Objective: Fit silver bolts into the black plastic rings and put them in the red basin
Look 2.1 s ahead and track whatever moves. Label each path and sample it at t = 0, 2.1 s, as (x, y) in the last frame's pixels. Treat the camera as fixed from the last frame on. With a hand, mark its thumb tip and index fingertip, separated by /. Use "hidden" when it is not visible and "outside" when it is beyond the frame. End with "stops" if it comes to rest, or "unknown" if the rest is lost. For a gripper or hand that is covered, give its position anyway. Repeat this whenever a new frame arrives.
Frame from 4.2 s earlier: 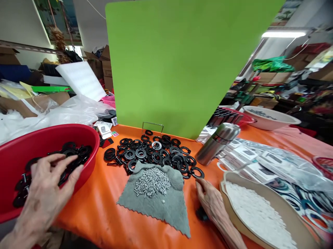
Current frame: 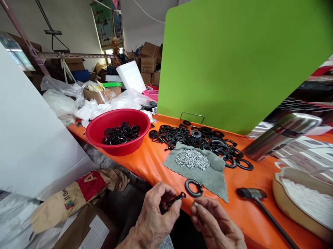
left hand: (177, 200)/(176, 201) (196, 194)/(198, 185)

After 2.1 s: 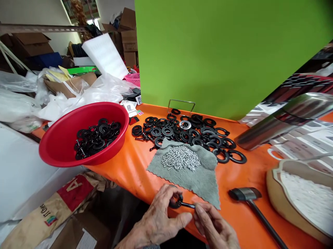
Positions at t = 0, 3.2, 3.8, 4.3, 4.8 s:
left hand: (181, 211)/(184, 198) (170, 196)/(176, 199) (171, 196)/(176, 198) (172, 195)/(175, 198) (177, 197)/(174, 202)

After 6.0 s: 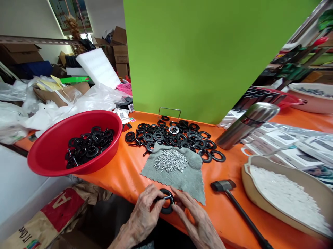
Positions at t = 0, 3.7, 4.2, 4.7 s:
black plastic ring: (165, 201) (99, 136) hidden hidden
left hand: (164, 199)/(168, 203) (103, 139)/(104, 134) (146, 156)/(145, 157) unknown

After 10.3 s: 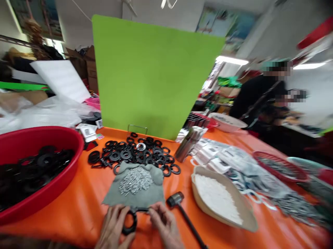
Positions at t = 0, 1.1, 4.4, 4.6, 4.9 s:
black plastic ring: (129, 221) (130, 221) (127, 222) (124, 219) (124, 217)
black mallet: (178, 205) (178, 205) hidden (168, 198) (168, 198)
left hand: (128, 228)/(130, 211) (127, 221)/(132, 221) (124, 221)/(130, 224) (119, 217)/(124, 221) (120, 212)/(123, 219)
right hand: (150, 210)/(150, 215) (143, 220)/(135, 219) unknown

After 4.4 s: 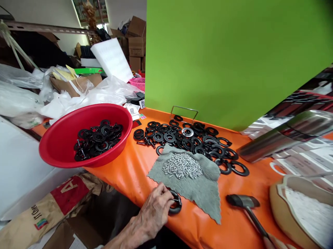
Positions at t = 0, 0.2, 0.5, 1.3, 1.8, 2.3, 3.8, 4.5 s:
black plastic ring: (174, 203) (171, 199) (172, 197) (174, 203) (160, 196) (161, 195) (159, 198) (164, 200)
left hand: (171, 200)/(176, 205) (167, 195)/(171, 201) (169, 193)/(172, 199) (172, 203)/(173, 212) (162, 191)/(160, 197) (162, 191)/(161, 195) (160, 190)/(160, 197) (163, 191)/(164, 198)

